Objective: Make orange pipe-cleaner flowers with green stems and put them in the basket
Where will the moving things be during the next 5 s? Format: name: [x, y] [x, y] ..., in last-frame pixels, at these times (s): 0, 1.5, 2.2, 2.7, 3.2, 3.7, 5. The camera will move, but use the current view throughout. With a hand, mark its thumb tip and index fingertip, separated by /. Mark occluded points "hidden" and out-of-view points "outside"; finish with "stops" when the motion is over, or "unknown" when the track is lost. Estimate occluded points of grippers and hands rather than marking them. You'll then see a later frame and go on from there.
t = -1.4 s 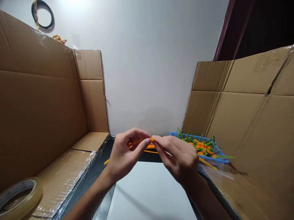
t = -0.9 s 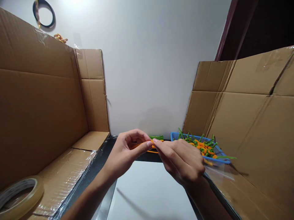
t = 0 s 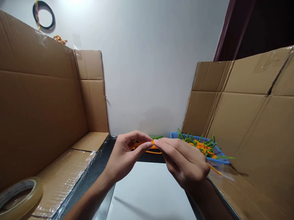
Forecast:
left hand: [155, 142]/[152, 143] [141, 150]/[151, 147] [142, 146]/[149, 144] [142, 147]/[150, 144] [147, 151]/[151, 148] [152, 152]/[155, 151] [147, 141]/[147, 144]
right hand: [164, 147]/[155, 144] [154, 145]/[149, 148] [158, 146]/[152, 146] [156, 147]/[151, 146] [152, 147]/[151, 152] [151, 154]/[155, 155] [154, 143]/[149, 143]

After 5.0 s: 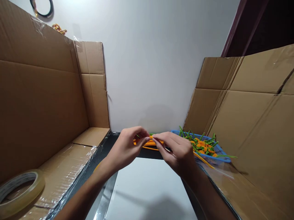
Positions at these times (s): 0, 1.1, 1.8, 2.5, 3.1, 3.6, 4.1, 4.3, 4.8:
long joined orange pipe cleaner: [151, 138] [151, 143] [148, 144] [154, 139] [180, 163] [143, 176] [115, 168] [120, 172] [128, 175]
thin wooden stick: hidden hidden hidden hidden [173, 156] [170, 152] [161, 132] [158, 134] [159, 138]
left hand: [150, 138]/[149, 141] [148, 142]/[148, 143] [144, 142]/[147, 144] [143, 139]/[140, 142] [136, 136]/[136, 141] [114, 108]/[115, 111] [127, 118]/[127, 116] [143, 128]/[143, 128] [152, 138]/[153, 137]
right hand: [157, 140]/[152, 139] [151, 147]/[156, 150] [150, 149]/[160, 158] [160, 142]/[166, 152] [181, 166]/[188, 176] [170, 152]/[168, 152] [160, 134]/[154, 130] [158, 128]/[150, 135] [159, 133]/[159, 151]

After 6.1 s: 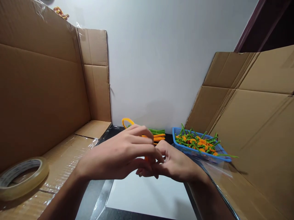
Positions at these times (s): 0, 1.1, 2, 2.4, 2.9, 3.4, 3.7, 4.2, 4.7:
long joined orange pipe cleaner: [129, 124] [182, 176] [187, 188] [185, 192] [186, 191] [173, 196] [163, 199] [179, 201] [180, 201]
thin wooden stick: hidden hidden [185, 138] [188, 141] [181, 138] [180, 140] [179, 142] [177, 143] [176, 142]
left hand: [153, 160]/[163, 162] [152, 132]/[154, 136] [155, 134]/[155, 136] [156, 134]/[153, 143] [156, 131]/[147, 147] [156, 131]/[146, 135] [157, 140]/[150, 141] [157, 139]/[148, 147] [157, 132]/[144, 148]
right hand: [138, 176]/[143, 177] [159, 134]/[152, 130] [161, 135]/[156, 136] [161, 136]/[159, 139] [156, 136]/[161, 145] [154, 135]/[164, 146] [156, 140]/[173, 145] [155, 142]/[162, 150] [156, 140]/[161, 148]

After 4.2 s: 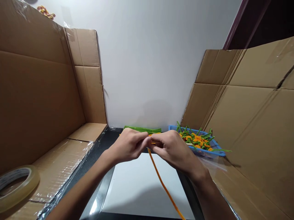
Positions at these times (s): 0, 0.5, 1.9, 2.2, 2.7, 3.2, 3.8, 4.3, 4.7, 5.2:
long joined orange pipe cleaner: [172, 200] [174, 200] [169, 205] [173, 203] [178, 168] [177, 165] [185, 172] [183, 165] [180, 164] [194, 116]
thin wooden stick: [170, 142] [169, 141] hidden hidden [145, 107] [165, 116] [158, 132] [157, 118] [160, 123] [149, 113]
left hand: [150, 139]/[141, 147] [150, 131]/[138, 148] [149, 138]/[140, 146] [149, 134]/[138, 146] [129, 112]/[124, 125] [137, 121]/[123, 134] [143, 129]/[134, 141] [138, 117]/[130, 131] [137, 121]/[126, 135] [136, 117]/[133, 131]
right hand: [149, 141]/[156, 150] [150, 139]/[155, 147] [147, 142]/[155, 149] [149, 144]/[157, 150] [156, 123]/[160, 113] [151, 125]/[152, 129] [158, 125]/[158, 128] [152, 146]/[152, 148] [168, 123]/[163, 117] [147, 131]/[149, 119]

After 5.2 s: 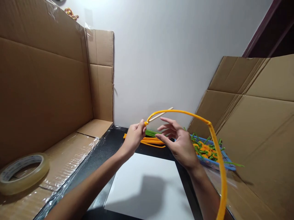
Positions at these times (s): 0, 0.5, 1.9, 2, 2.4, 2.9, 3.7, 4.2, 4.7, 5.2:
long joined orange pipe cleaner: [209, 124] [230, 183] [197, 144] [200, 142] [218, 148] [225, 146] [221, 150] [214, 153] [211, 145] [206, 147]
thin wooden stick: [159, 116] [166, 123] [167, 120] [168, 122] [167, 121] [178, 120] [166, 153] [167, 117] [176, 126] [181, 176]
left hand: [147, 118]/[142, 132] [153, 130]/[149, 140] [153, 127]/[150, 142] [153, 129]/[151, 142] [152, 130]/[149, 140] [156, 124]/[147, 139] [155, 144]/[145, 153] [152, 121]/[145, 135] [155, 124]/[142, 136] [163, 155]/[149, 165]
right hand: [157, 134]/[159, 122] [159, 129]/[158, 129] [155, 131]/[160, 127] [159, 129]/[164, 128] [159, 128]/[158, 130] [161, 131]/[160, 132] [167, 132]/[165, 129] [163, 135]/[159, 132] [173, 127]/[169, 127] [163, 139]/[163, 145]

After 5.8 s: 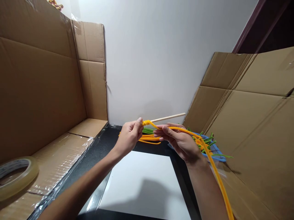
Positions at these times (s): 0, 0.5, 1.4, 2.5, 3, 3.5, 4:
long joined orange pipe cleaner: [200, 138] [199, 142] [206, 141] [203, 139] [205, 142] [192, 146] [178, 154]
thin wooden stick: [164, 119] [174, 159] [170, 119] [171, 114] [174, 119] [170, 154] [164, 120]
left hand: [146, 117]/[137, 133] [154, 145]/[145, 156] [146, 123]/[140, 140] [154, 127]/[148, 145] [153, 125]/[150, 145] [155, 144]/[146, 150] [143, 117]/[137, 135]
right hand: [162, 126]/[157, 126] [156, 138]/[159, 144] [164, 128]/[159, 125] [163, 126]/[165, 128] [161, 130]/[163, 131] [156, 142]/[155, 140] [152, 130]/[151, 127]

